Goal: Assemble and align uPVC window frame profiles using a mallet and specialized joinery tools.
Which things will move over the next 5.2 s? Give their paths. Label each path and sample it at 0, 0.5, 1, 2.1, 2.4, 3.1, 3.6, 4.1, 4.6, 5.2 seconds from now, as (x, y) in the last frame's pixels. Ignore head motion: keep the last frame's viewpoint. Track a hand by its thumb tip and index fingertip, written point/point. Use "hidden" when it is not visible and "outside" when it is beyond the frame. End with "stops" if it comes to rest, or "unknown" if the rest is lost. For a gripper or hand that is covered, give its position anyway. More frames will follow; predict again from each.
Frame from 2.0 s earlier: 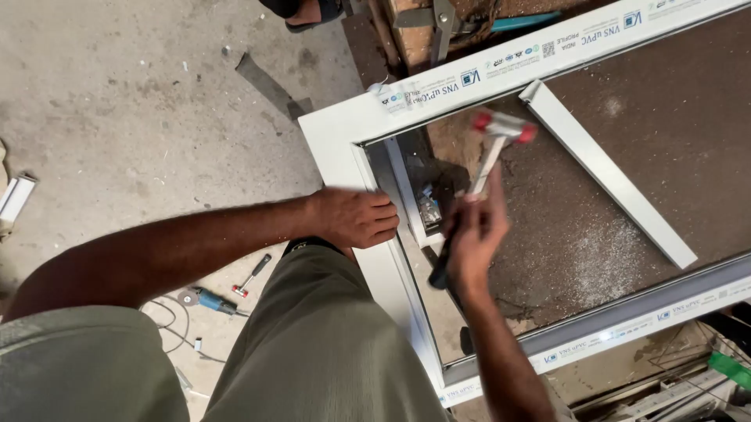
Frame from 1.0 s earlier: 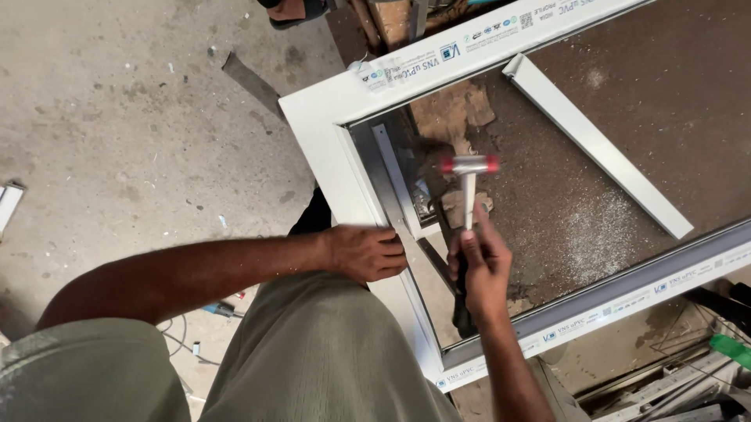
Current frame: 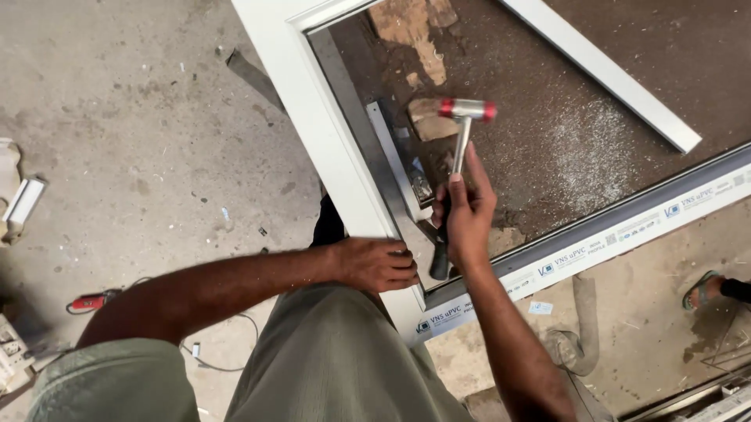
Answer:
red-tipped mallet with black grip: (455, 176) (443, 236) (455, 258) (458, 340) (463, 351) (464, 388) (452, 419) (450, 368) (456, 365) (466, 358)
left hand: (396, 282)/(415, 273) (385, 291)/(412, 278) (409, 311)/(423, 302) (377, 292)/(405, 248) (378, 303)/(407, 272) (382, 317)/(414, 287) (382, 320)/(414, 300) (384, 318)/(412, 280) (384, 318)/(411, 282) (378, 323)/(416, 287)
right hand: (444, 184)/(451, 150) (437, 240)/(431, 206) (445, 264)/(441, 230) (472, 334)/(473, 298) (459, 364)/(466, 333) (454, 388)/(473, 361) (448, 419)/(473, 395) (450, 374)/(461, 361) (455, 374)/(459, 347) (469, 357)/(475, 320)

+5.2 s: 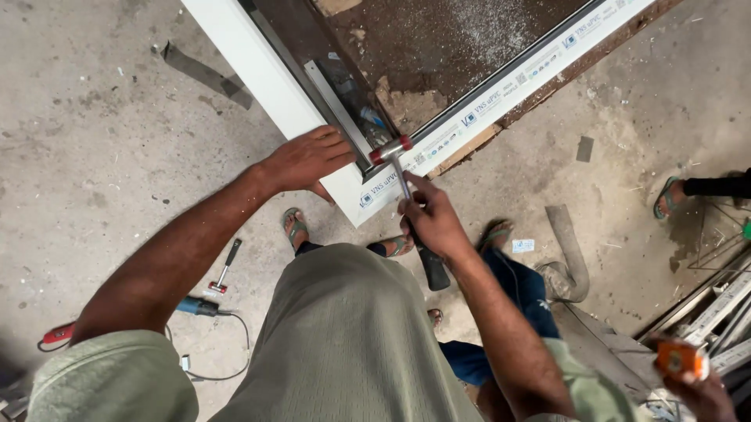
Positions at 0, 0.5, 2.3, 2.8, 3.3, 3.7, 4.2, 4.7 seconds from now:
red-tipped mallet with black grip: (411, 205) (507, 249) outside outside outside outside outside outside
right hand: (411, 199)/(412, 168) (508, 248)/(517, 220) (745, 113)/(740, 109) unknown

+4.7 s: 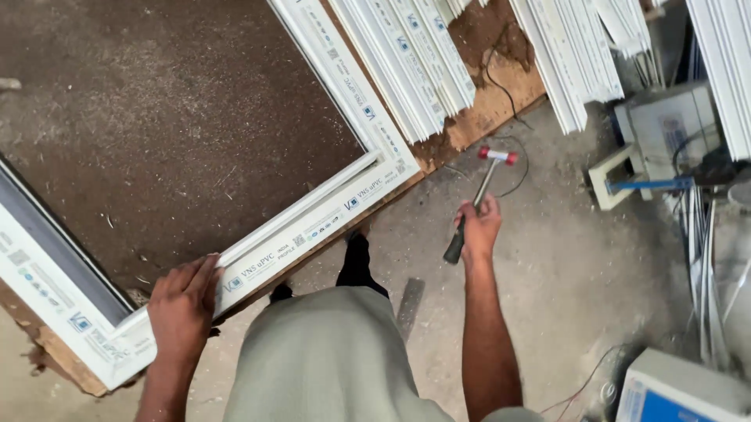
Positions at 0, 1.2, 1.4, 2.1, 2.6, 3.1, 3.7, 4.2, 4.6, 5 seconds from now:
red-tipped mallet with black grip: (478, 200) (488, 101) stops
short white uPVC glazing bead: (276, 223) (246, 236) (248, 244) (244, 254) (255, 254) (260, 251) (260, 249) (260, 244) (260, 248) (265, 250)
left hand: (218, 273)/(212, 255) (240, 253)/(232, 239) (245, 259)/(233, 247) (279, 276)/(237, 252) (281, 275)/(240, 254) (289, 274)/(243, 256) (206, 327)/(156, 312) (214, 325)/(160, 303) (230, 316)/(171, 295) (255, 300)/(209, 278)
right hand: (465, 202)/(474, 195) (332, 181)/(311, 173) (332, 185)/(312, 179) (363, 211)/(333, 178) (372, 221)/(346, 185) (360, 222)/(346, 184) (328, 246)/(307, 206) (347, 230)/(339, 181) (339, 236)/(331, 184) (337, 241)/(332, 193)

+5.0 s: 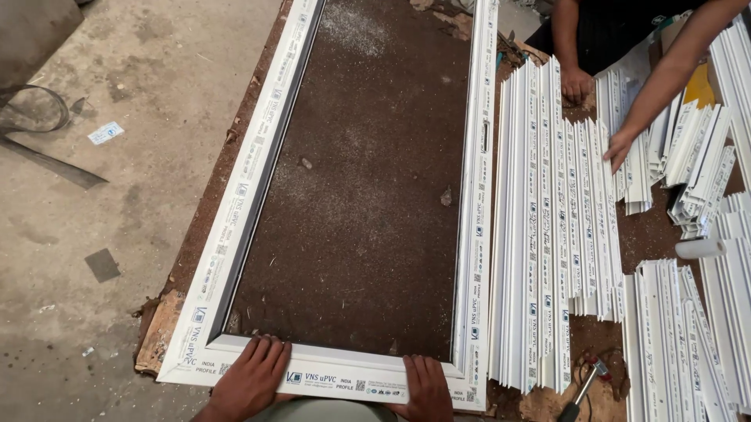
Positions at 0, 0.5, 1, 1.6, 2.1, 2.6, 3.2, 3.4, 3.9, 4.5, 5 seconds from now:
red-tipped mallet with black grip: (582, 393) (582, 393) (582, 393) (572, 395) (665, 388) (505, 379) (509, 368) (516, 338) (509, 365) (491, 337) (491, 320)
short white uPVC glazing bead: (332, 356) (331, 352) (319, 352) (345, 356) (328, 355) (313, 350) (304, 353) (302, 353) (303, 352) (306, 352) (311, 361)
left hand: (297, 391)/(284, 343) (294, 390)/(284, 341) (283, 390)/(280, 336) (448, 399)/(441, 358) (436, 387)/(432, 357) (430, 390)/(425, 354) (423, 379)/(422, 359) (423, 378)/(422, 358) (424, 377)/(423, 360) (425, 382)/(426, 357) (407, 394)/(393, 359)
right hand: (382, 398)/(409, 357) (411, 402)/(434, 357) (413, 399)/(433, 354) (561, 392)/(581, 386) (668, 397)/(662, 371) (508, 388)/(486, 364) (513, 370)/(490, 356) (518, 342)/(504, 321) (511, 367)/(487, 351) (499, 344)/(479, 332) (496, 329)/(482, 304)

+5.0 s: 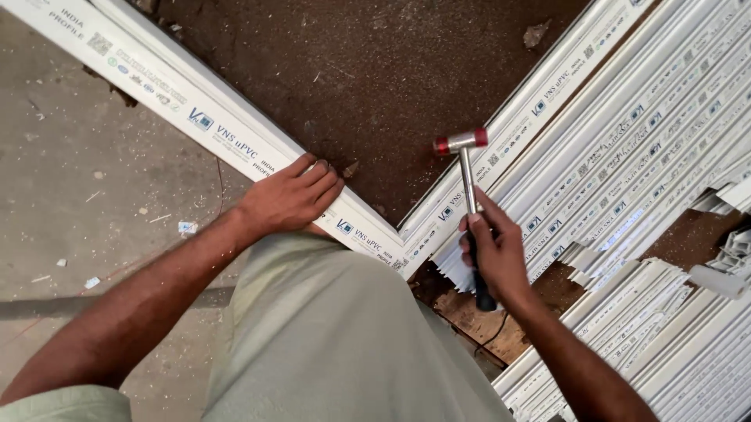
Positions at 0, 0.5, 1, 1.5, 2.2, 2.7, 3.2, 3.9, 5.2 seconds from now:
red-tipped mallet with black grip: (473, 211) (430, 222) (403, 139) (222, 31) (246, 0) (202, 45) (208, 40) (222, 29) (337, 155)
short white uPVC glazing bead: (235, 115) (239, 113) (261, 136) (262, 136) (256, 137) (252, 129) (252, 128) (254, 126) (250, 121)
left hand: (331, 223)/(337, 178) (327, 218)/(331, 181) (320, 242)/(335, 186) (186, 95)/(182, 64) (180, 106)/(183, 63) (177, 105)/(180, 62) (200, 118)/(199, 77) (199, 121)/(199, 79) (216, 115)/(205, 68)
right hand: (474, 220)/(479, 187) (435, 233)/(421, 203) (412, 155)/(404, 112) (234, 46)/(216, 6) (249, 31)/outside (221, 55)/(207, 8) (225, 59)/(210, 9) (235, 48)/outside (350, 164)/(340, 122)

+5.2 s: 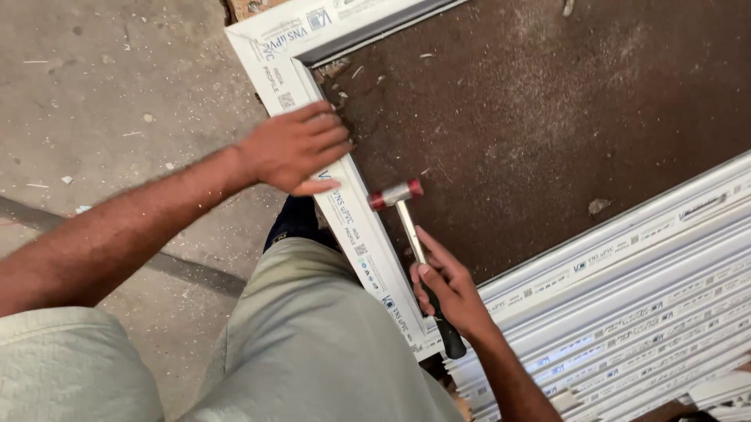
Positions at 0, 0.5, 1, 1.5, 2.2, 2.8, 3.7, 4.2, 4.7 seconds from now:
red-tipped mallet with black grip: (419, 256) (477, 364) (496, 382) (437, 407) (427, 407) (431, 411) (457, 388) (480, 363) (509, 347)
short white uPVC glazing bead: (359, 197) (357, 200) (368, 219) (369, 229) (369, 232) (367, 225) (369, 223) (364, 211) (362, 216)
left hand: (337, 183)/(343, 141) (391, 320)/(411, 289) (390, 332)/(411, 296) (395, 327)/(412, 298) (385, 343)/(408, 298) (384, 338)/(409, 298) (385, 325)/(404, 286) (392, 324)/(403, 283) (385, 322)/(396, 285)
right hand: (425, 267)/(428, 226) (478, 377)/(485, 340) (480, 398)/(485, 361) (434, 420)/(455, 401) (424, 418)/(443, 407) (417, 416)/(435, 395) (459, 401)/(460, 362) (484, 373)/(476, 339) (508, 354)/(512, 318)

